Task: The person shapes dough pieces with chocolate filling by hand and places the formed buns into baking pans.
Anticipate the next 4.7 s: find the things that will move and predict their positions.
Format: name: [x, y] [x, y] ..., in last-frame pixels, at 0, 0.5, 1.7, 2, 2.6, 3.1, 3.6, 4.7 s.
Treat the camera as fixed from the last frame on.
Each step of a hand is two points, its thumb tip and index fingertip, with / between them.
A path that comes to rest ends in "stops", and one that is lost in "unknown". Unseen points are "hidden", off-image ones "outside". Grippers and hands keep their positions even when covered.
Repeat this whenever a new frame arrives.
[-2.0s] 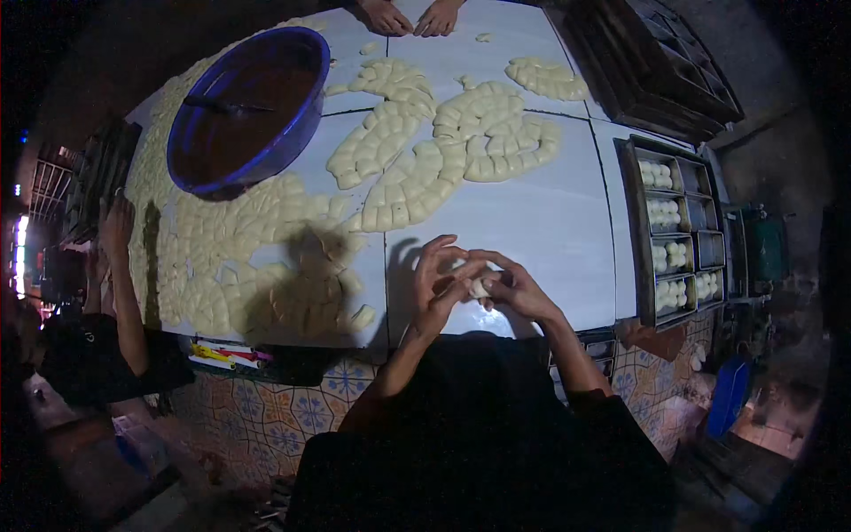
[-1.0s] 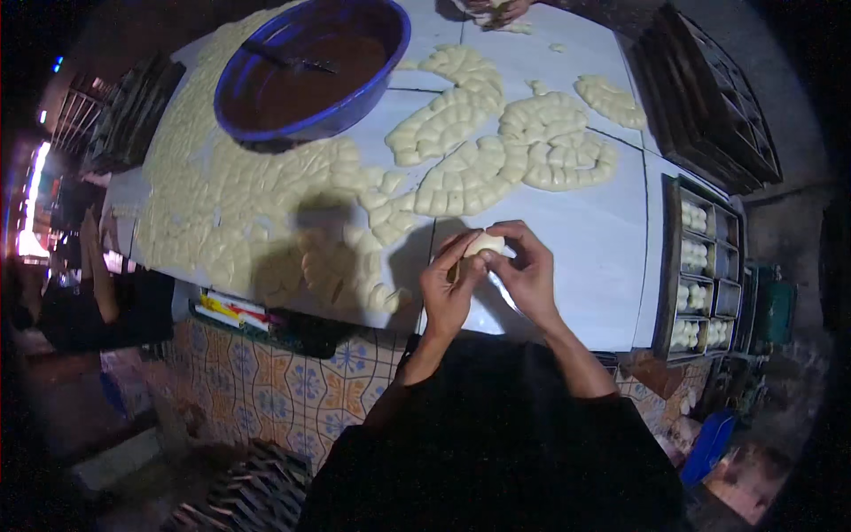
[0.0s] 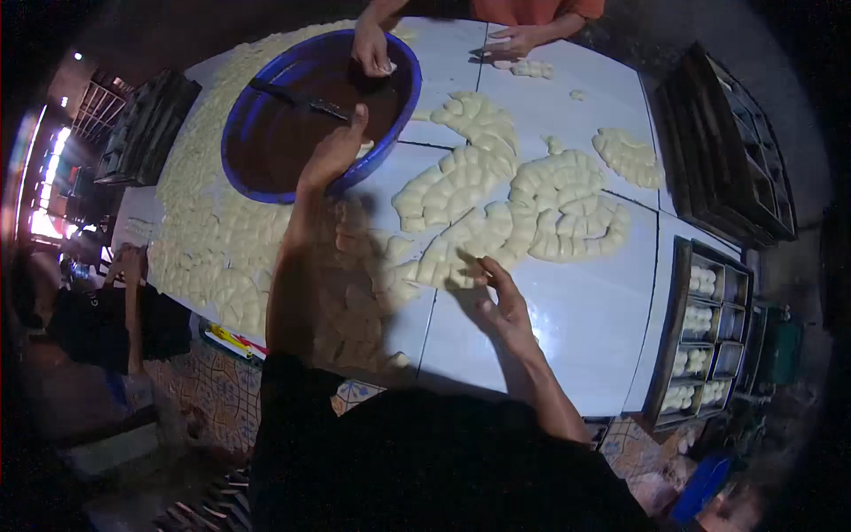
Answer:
small pale dough piece: [363, 149] [477, 292] [523, 316] [535, 323] hidden hidden hidden hidden
small pale dough piece: hidden hidden hidden [406, 288] [505, 337] [432, 158] [409, 186] hidden
left hand: [363, 106]/[367, 144] [471, 308]/[471, 280] [391, 311]/[381, 288] [405, 308]/[388, 275] [501, 333]/[503, 326] [360, 139]/[404, 143] [384, 140]/[419, 168] [528, 371]/[532, 336]
right hand: [479, 301]/[484, 255] [487, 317]/[485, 293] [482, 319]/[478, 305] [408, 298]/[410, 287] [524, 329]/[516, 308] [504, 338]/[502, 248] [496, 273]/[488, 245] [529, 370]/[534, 339]

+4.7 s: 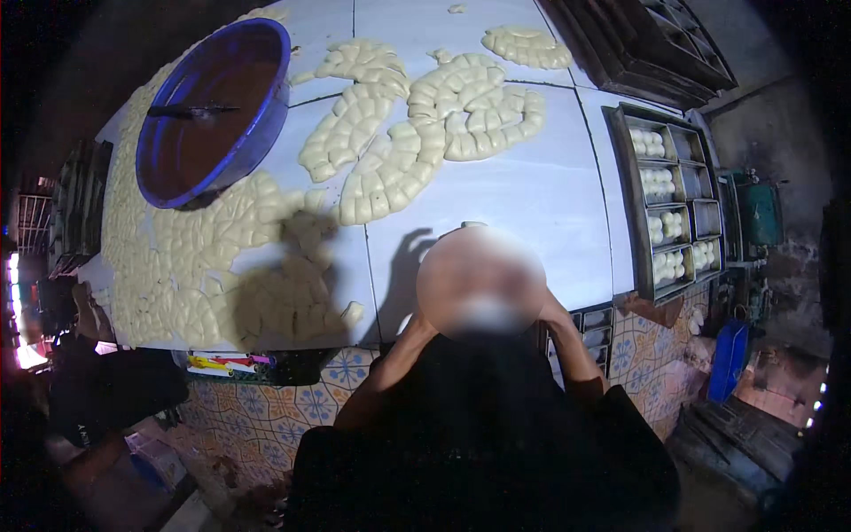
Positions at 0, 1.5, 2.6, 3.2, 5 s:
small pale dough piece: hidden [422, 229] [296, 130] [437, 224] [675, 211]
left hand: [483, 274]/[472, 235] [413, 237]/[406, 214] [234, 110]/[284, 110] [431, 234]/[433, 219] [406, 226]/[389, 215]
right hand: [488, 276]/[481, 243] [421, 231]/[413, 210] [403, 176]/[393, 159] [448, 220]/[444, 197] [693, 203]/[680, 199]

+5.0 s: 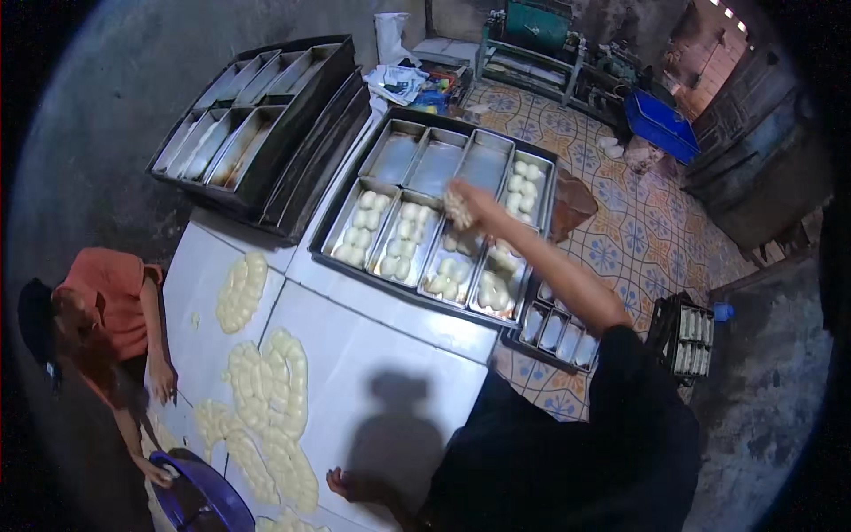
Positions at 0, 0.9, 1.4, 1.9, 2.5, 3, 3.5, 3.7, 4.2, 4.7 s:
small pale dough piece: hidden hidden [381, 527] [345, 502] [337, 500] [237, 500] [314, 483] [333, 486] [369, 491] hidden
left hand: [335, 473]/[326, 469] outside outside [318, 516]/[309, 489] [320, 521]/[319, 503] [195, 484]/[218, 483] [299, 509]/[302, 493] [337, 497]/[333, 489] [353, 498]/[333, 497] outside
right hand: [459, 180]/[449, 193] [371, 489]/[359, 488] outside [340, 512]/[321, 507] [334, 525]/[313, 501] [320, 496]/[297, 461] [322, 476]/[315, 473] [339, 490]/[321, 488] [351, 494]/[336, 483] [348, 503]/[326, 502]

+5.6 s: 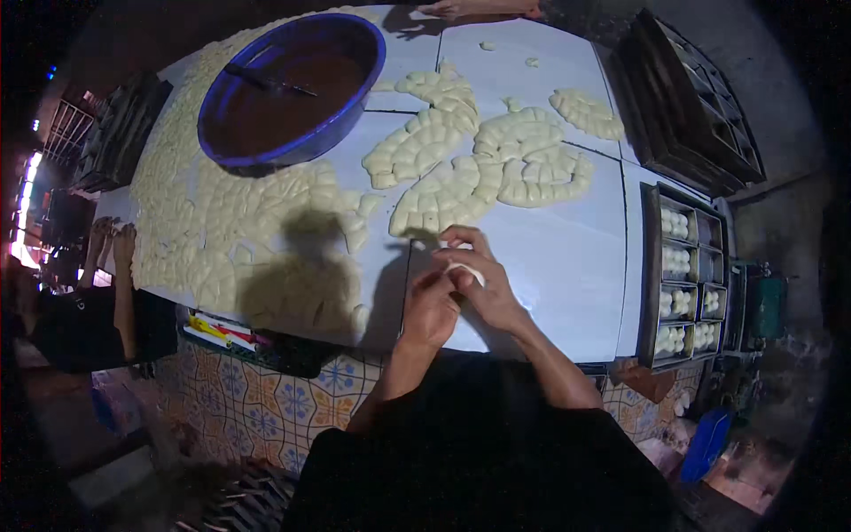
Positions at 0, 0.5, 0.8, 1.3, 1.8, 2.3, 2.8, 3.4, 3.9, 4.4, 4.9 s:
small pale dough piece: [465, 273] [462, 261] [460, 255] [457, 246] [474, 298] [457, 266] hidden hidden [458, 270] stops
small pale dough piece: hidden hidden hidden hidden hidden hidden [357, 207] [450, 233] [358, 93] [415, 144] [466, 264]
left hand: [450, 270]/[457, 260] [300, 78]/[306, 100] [353, 80]/[346, 108] [429, 245]/[441, 236] [468, 283]/[466, 279] [396, 284]/[386, 267] [368, 245]/[328, 209] [449, 246]/[447, 239] [325, 81]/[351, 89] [378, 100]/[405, 114] [457, 268]/[458, 247]
right hand: [456, 265]/[442, 242] [485, 242]/[467, 195] [473, 228]/[466, 199] [468, 259]/[458, 250] [472, 291]/[467, 276] [466, 273]/[448, 257] [365, 207]/[369, 202] [450, 220]/[433, 220] [472, 215]/[449, 176] [463, 195]/[450, 184] [473, 259]/[467, 243]

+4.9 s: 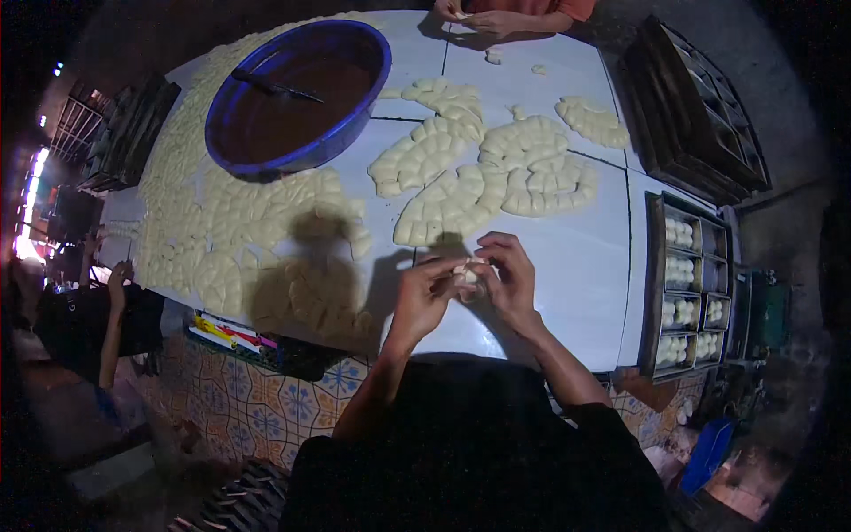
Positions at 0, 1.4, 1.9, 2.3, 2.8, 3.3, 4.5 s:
small pale dough piece: [468, 271] [500, 296] [500, 296] [500, 296] hidden hidden hidden
small pale dough piece: hidden [361, 251] [446, 307] [453, 284] [452, 281] [331, 99] [473, 287]
small pale dough scrap: hidden hidden [511, 265] [555, 257] stops
left hand: [459, 275]/[461, 255] [345, 295]/[347, 290] [452, 302]/[458, 300] [410, 270]/[455, 260] [449, 280]/[445, 271] [306, 75]/[332, 90] [468, 272]/[469, 272]
right hand: [476, 267]/[470, 251] [368, 263]/[365, 249] [511, 266]/[518, 249] [487, 295]/[482, 263] [472, 243]/[452, 238] [474, 240]/[452, 192] [475, 276]/[472, 267]

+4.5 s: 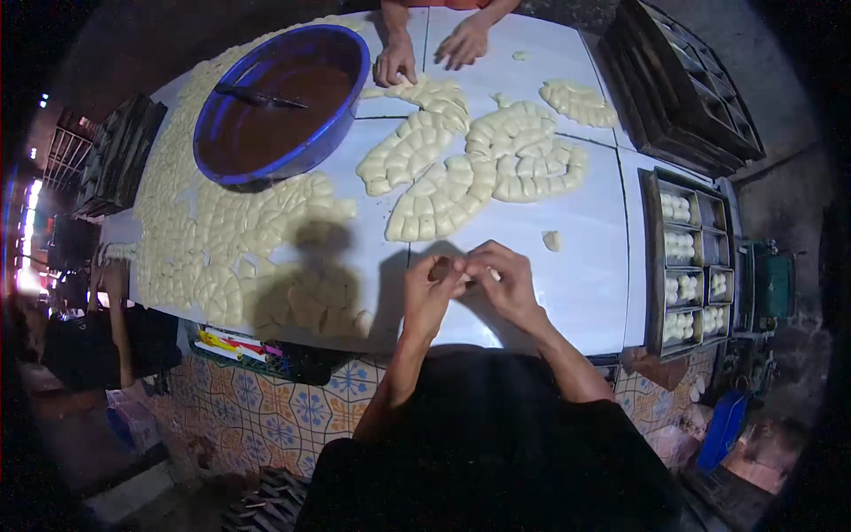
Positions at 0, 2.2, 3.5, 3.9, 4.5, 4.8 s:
small pale dough piece: [468, 277] [695, 282] hidden hidden hidden hidden
small pale dough scrap: [552, 241] [538, 237] [561, 291] [592, 288] [497, 275] [373, 129]
left hand: [462, 262]/[463, 262] [543, 235]/[536, 221] [553, 272]/[551, 280] [565, 284]/[573, 257] [466, 273]/[485, 260] [304, 119]/[367, 105]
right hand: [469, 266]/[465, 257] [700, 301]/[704, 299] [704, 293]/[705, 289] [602, 293]/[601, 273] [483, 278]/[469, 246] [494, 266]/[462, 195]

